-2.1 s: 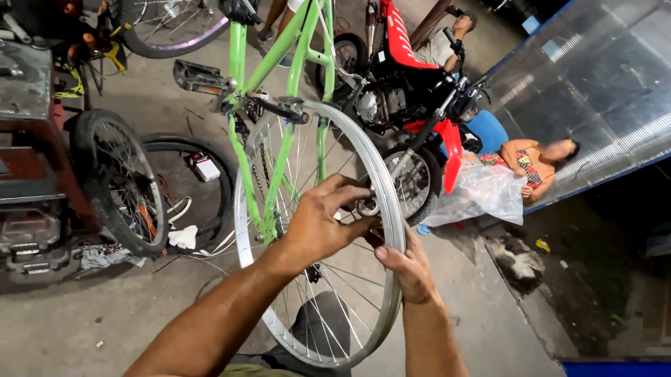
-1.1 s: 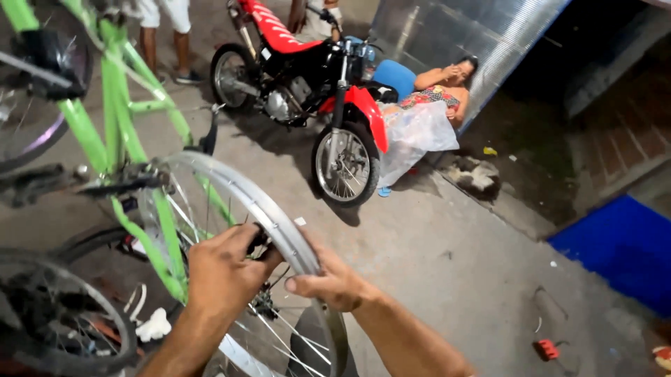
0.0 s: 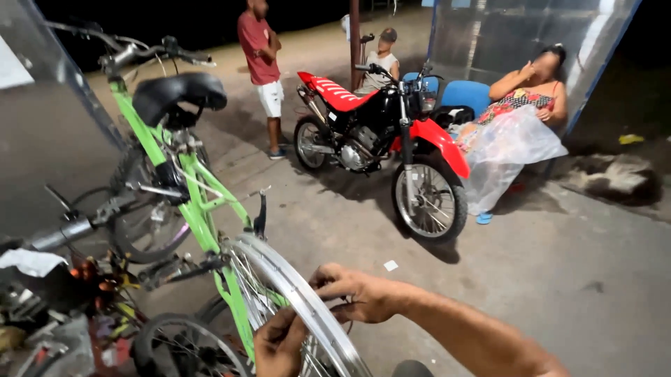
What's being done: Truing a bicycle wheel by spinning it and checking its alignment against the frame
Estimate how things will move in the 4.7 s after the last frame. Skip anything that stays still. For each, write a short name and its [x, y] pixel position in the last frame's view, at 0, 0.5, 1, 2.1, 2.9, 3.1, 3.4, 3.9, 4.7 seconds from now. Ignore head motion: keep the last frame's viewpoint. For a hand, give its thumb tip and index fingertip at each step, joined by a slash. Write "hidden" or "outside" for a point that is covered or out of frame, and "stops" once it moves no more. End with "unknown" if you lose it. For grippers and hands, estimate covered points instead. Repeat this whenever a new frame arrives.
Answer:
silver tireless bicycle wheel: [294, 319] [293, 313] [297, 311] [280, 351] [292, 349] [303, 343] [304, 337] [310, 331] [306, 323]
small metal spoke wrench: hidden hidden hidden [295, 351] [296, 308] [303, 311] [295, 323] hidden hidden
left hand: [307, 313]/[311, 309] [303, 322]/[327, 316] [310, 320]/[331, 301] [313, 361]/[299, 327] [310, 324]/[310, 298] [309, 324]/[312, 311] [312, 319]/[314, 303] [296, 332]/[298, 311] [312, 325]/[306, 320]
right hand: [326, 317]/[307, 303] [318, 307]/[326, 307] [348, 304]/[325, 308] [319, 353]/[302, 301] [320, 359]/[306, 308] [323, 358]/[314, 309] [322, 362]/[314, 293] [330, 357]/[316, 287] [330, 355]/[316, 288]

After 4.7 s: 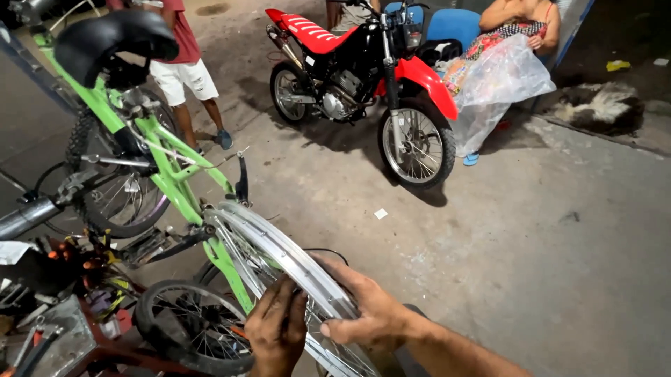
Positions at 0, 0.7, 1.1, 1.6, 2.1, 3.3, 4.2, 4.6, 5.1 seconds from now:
silver tireless bicycle wheel: [299, 293] [267, 313] [257, 315] [280, 302] [296, 274] [286, 306] [277, 313] [286, 305] [284, 306]
small metal spoke wrench: hidden [290, 280] [285, 278] [288, 267] hidden [304, 278] [282, 271] [294, 271] [295, 274]
left hand: [305, 293]/[299, 290] [295, 289]/[291, 266] [285, 287]/[279, 270] [290, 267]/[296, 259] [302, 271]/[308, 258] [310, 287]/[312, 261] [293, 281]/[283, 260] [301, 279]/[301, 262] [293, 281]/[298, 265]
right hand: [326, 326]/[305, 258] [319, 315]/[317, 247] [311, 315]/[305, 252] [355, 271]/[344, 248] [311, 268]/[296, 261] [338, 325]/[324, 271] [312, 305]/[302, 252] [311, 314]/[304, 259] [328, 316]/[325, 249]

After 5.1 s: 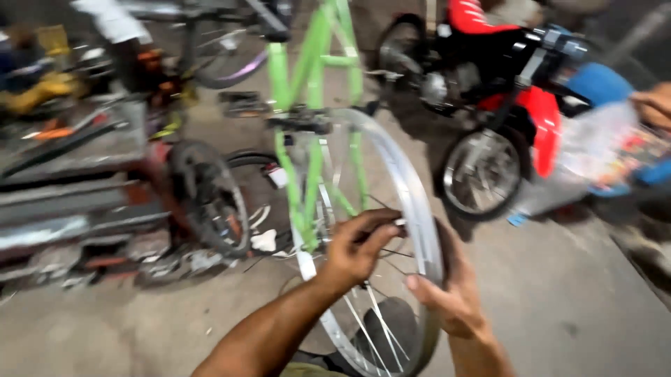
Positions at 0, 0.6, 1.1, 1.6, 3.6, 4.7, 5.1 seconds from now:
silver tireless bicycle wheel: [365, 243] [376, 246] [380, 243] [391, 248] [357, 256] [336, 250] [330, 248]
small metal spoke wrench: [397, 223] [401, 223] hidden hidden [327, 112] [322, 115] [320, 116]
left hand: [395, 229]/[401, 217] [410, 221]/[411, 222] [390, 232]/[403, 242] [410, 213]/[404, 256] [337, 127]/[329, 113] [335, 125]/[324, 104] [333, 126]/[321, 104]
right hand: [408, 280]/[426, 218] [413, 244]/[407, 227] [416, 227]/[416, 235] [404, 221]/[409, 219] [408, 324]/[375, 310] [392, 324]/[362, 310] [372, 319]/[364, 319]

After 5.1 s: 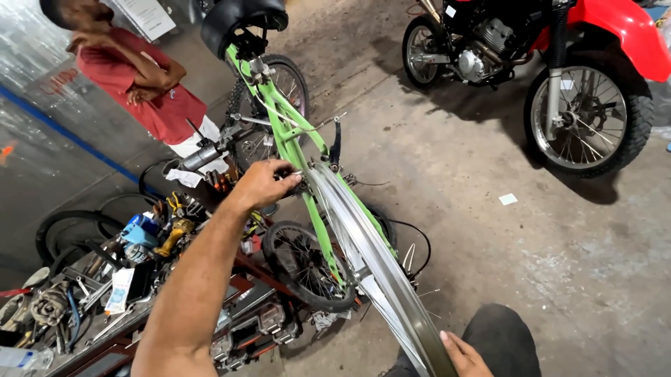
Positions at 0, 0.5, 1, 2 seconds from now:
silver tireless bicycle wheel: [377, 272] [376, 272] [375, 269] [368, 256]
right hand: [442, 331]/[444, 334] [444, 309]/[425, 309] [444, 305]/[415, 290] [393, 256]/[378, 256]

